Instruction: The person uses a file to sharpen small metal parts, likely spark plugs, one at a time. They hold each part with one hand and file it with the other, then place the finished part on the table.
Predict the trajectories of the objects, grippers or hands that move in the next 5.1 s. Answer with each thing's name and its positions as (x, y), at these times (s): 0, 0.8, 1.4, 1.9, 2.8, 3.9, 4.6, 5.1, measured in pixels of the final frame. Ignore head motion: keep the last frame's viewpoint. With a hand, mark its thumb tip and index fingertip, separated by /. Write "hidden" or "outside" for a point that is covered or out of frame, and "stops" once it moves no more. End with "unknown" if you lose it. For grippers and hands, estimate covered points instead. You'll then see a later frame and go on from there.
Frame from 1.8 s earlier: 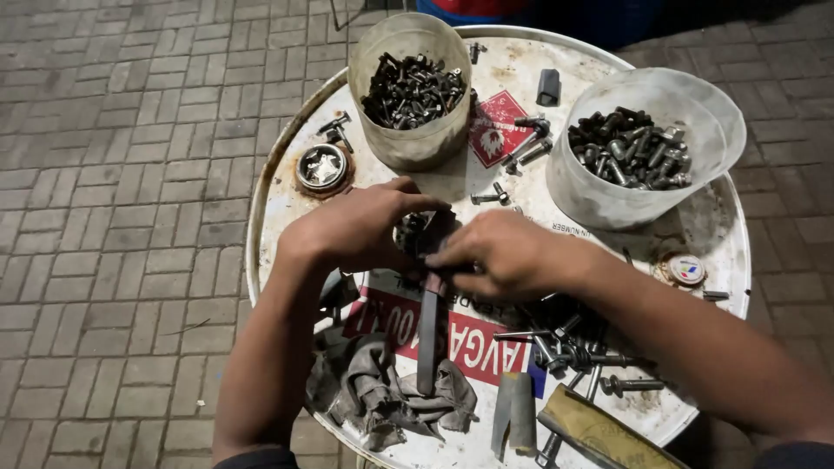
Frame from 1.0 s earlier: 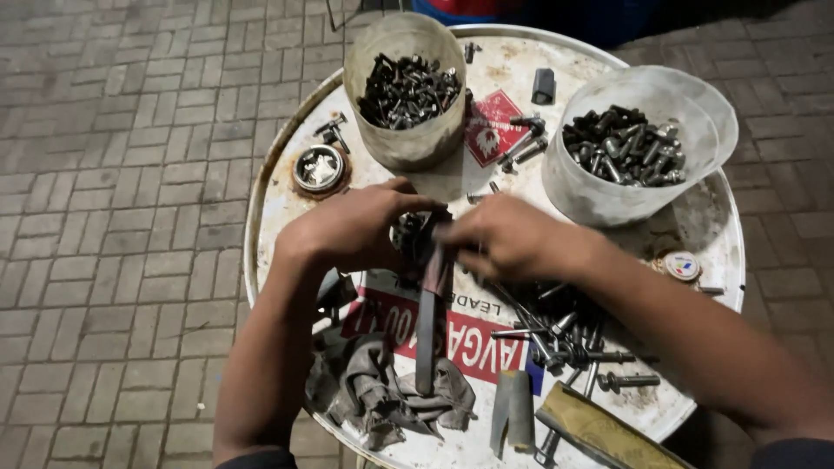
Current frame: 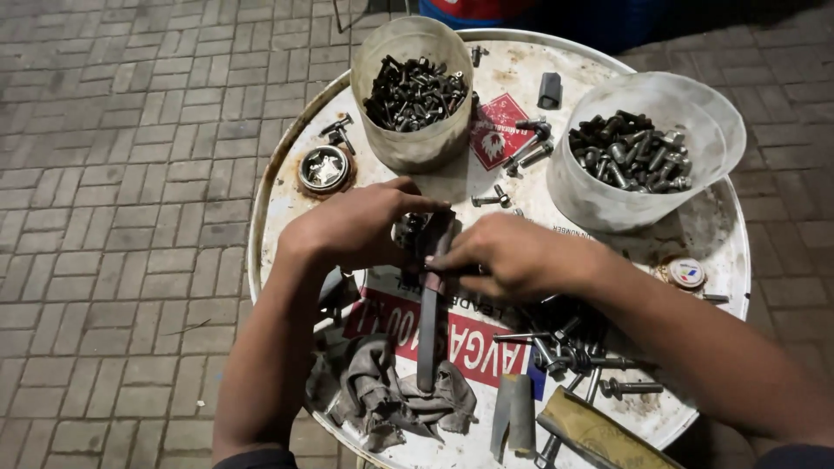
small steel bolt: (448, 270) (461, 228) (459, 243) (459, 252) (446, 276) (455, 253) (454, 256) (447, 279)
left hand: (410, 267)/(438, 213) (405, 266)/(433, 216) (409, 268)/(437, 216) (409, 267)/(436, 218) (424, 259)/(435, 210) (425, 254)/(433, 209) stops
right hand: (458, 276)/(437, 271) (468, 242)/(452, 239) (468, 258)/(457, 249) (464, 271)/(444, 258) (456, 292)/(436, 282) (456, 274)/(451, 265) (462, 274)/(451, 263) (457, 296)/(446, 292)

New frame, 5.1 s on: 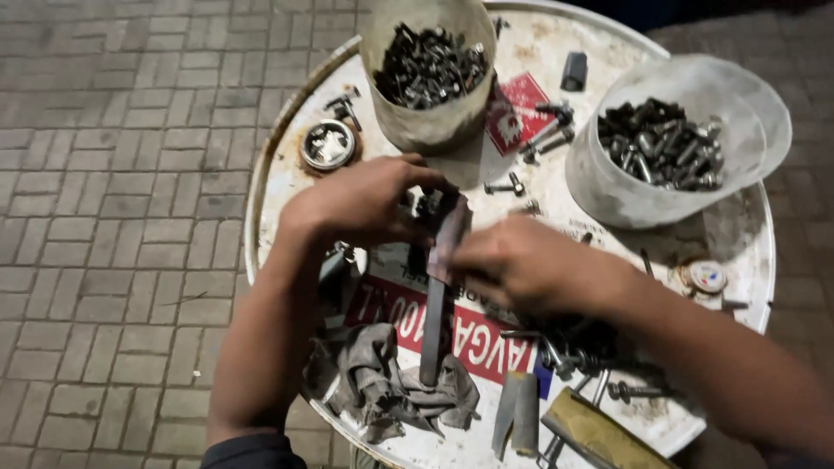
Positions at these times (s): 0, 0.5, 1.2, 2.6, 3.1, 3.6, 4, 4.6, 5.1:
small steel bolt: (456, 270) (458, 231) (456, 224) (455, 226) (458, 227) (463, 233) (445, 260) (448, 262) (458, 243)
left hand: (430, 241)/(450, 194) (431, 246)/(450, 199) (432, 260)/(450, 198) (432, 266)/(450, 194) (435, 266)/(450, 203) (428, 268)/(438, 221) (423, 269)/(445, 212) stops
right hand: (466, 289)/(454, 284) (478, 254)/(465, 239) (477, 247)/(466, 234) (476, 248)/(467, 238) (475, 248)/(468, 238) (482, 266)/(454, 235) (465, 293)/(434, 266) (460, 283)/(440, 265) (465, 268)/(445, 232)

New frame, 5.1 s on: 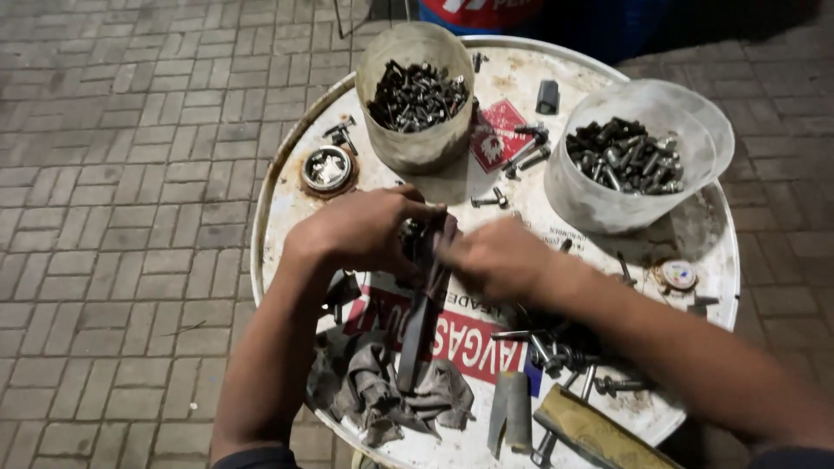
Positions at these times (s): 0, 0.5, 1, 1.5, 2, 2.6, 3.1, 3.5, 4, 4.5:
small steel bolt: (450, 258) (466, 200) (459, 212) (448, 243) (445, 255) (448, 252) (447, 247) (449, 244) (441, 280) (450, 242)
left hand: (416, 285)/(435, 228) (417, 285)/(440, 224) (420, 287)/(438, 224) (421, 286)/(441, 223) (418, 283)/(439, 224) (418, 281)/(442, 221) (417, 278)/(443, 227) (414, 281)/(441, 224) (416, 283)/(442, 225) (410, 269)/(442, 219)
right hand: (458, 282)/(437, 248) (480, 223)/(471, 224) (476, 216)/(480, 233) (465, 264)/(450, 256) (454, 273)/(434, 259) (464, 266)/(437, 245) (463, 263)/(442, 248) (460, 259)/(442, 253) (454, 290)/(432, 288) (460, 255)/(448, 252)

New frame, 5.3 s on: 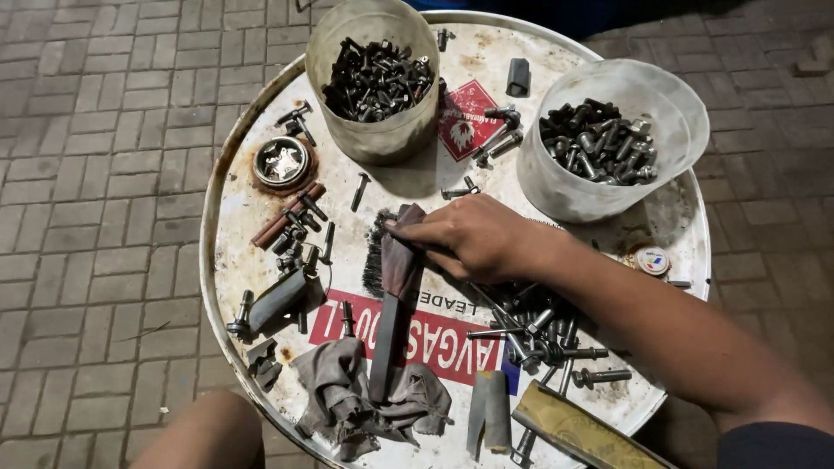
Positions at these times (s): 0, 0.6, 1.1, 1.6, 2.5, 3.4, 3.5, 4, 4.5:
small steel bolt: (400, 232) (400, 234) (397, 232) (392, 233) (408, 243) (414, 232) (397, 274) (412, 232) (407, 242)
right hand: (430, 253)/(397, 239) (430, 253)/(395, 239) (428, 252)/(395, 239) (417, 256)/(387, 237) (426, 257)/(396, 250) (431, 245)/(400, 232) (424, 257)/(392, 247) (424, 246)/(408, 238) (417, 260)/(386, 261)

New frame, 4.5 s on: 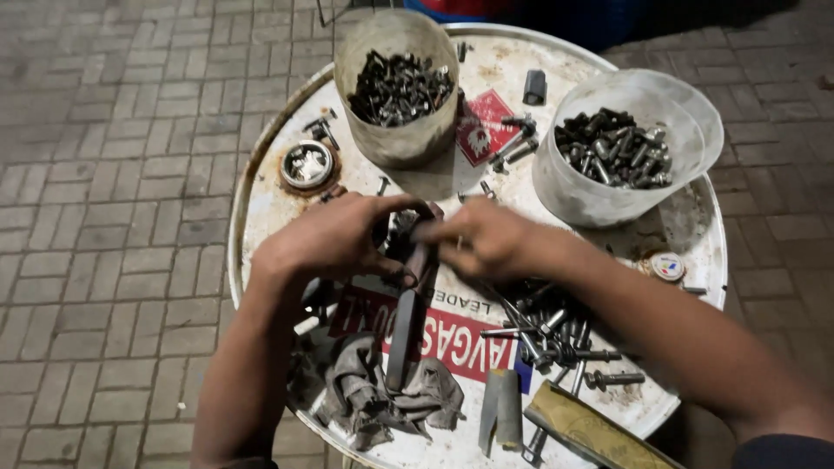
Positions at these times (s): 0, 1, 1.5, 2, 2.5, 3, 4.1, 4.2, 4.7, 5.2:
small steel bolt: (427, 238) (420, 248) (427, 228) (423, 235) (415, 262) (414, 257) (452, 188) (446, 188) (445, 192) hidden
left hand: (404, 279)/(416, 209) (408, 284)/(420, 208) (404, 281)/(418, 200) (403, 280)/(418, 205) (407, 282)/(416, 204) (406, 283)/(419, 203) (411, 284)/(424, 189) (412, 284)/(423, 190) (424, 205)/(438, 169) (423, 210)/(426, 185)
right hand: (437, 256)/(406, 255) (440, 273)/(404, 266) (441, 240)/(418, 239) (435, 265)/(408, 261) (435, 276)/(405, 269) (431, 277)/(400, 268) (471, 205)/(444, 192) (466, 199)/(439, 185) (466, 200)/(459, 203) (496, 203)/(489, 202)

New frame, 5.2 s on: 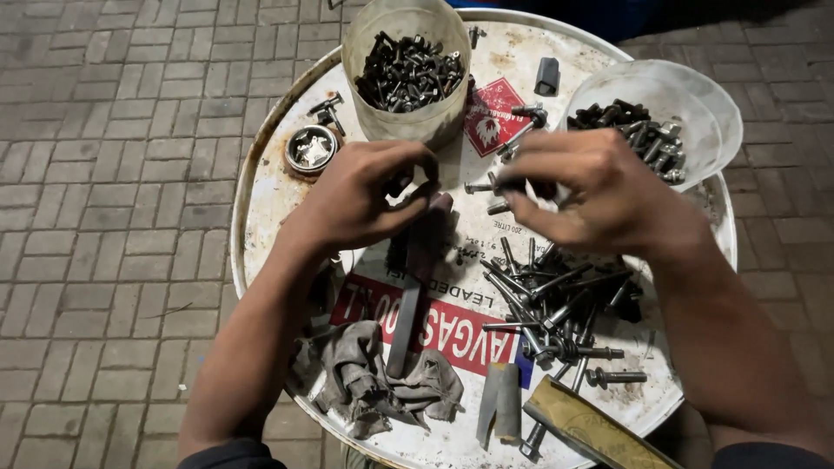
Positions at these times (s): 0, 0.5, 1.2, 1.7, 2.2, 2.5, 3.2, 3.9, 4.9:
flat file wrapped with reddish sandpaper: (413, 285) (415, 285) (418, 285) (419, 286) (420, 288) (418, 284) (412, 282) (401, 281) (380, 254)
bunch of dark steel bolts: (525, 128) (525, 128) (526, 130) (528, 131) (525, 132) (517, 136) (508, 133) (492, 159) (469, 190)
left hand: (432, 201)/(436, 176) (421, 239)/(427, 220) (416, 257)/(423, 229) (417, 256)/(428, 228) (416, 262)/(422, 230) (414, 256)/(423, 225) (418, 257)/(416, 228) (424, 239)/(409, 206) (401, 212)/(393, 205)
right hand: (506, 197)/(499, 196) (522, 281)/(555, 271) (497, 167)/(508, 154) (495, 174)/(511, 153) (500, 175)/(504, 175) (496, 177)/(503, 167) (493, 170)/(489, 163) (485, 160)/(479, 154) (484, 220)/(487, 205)

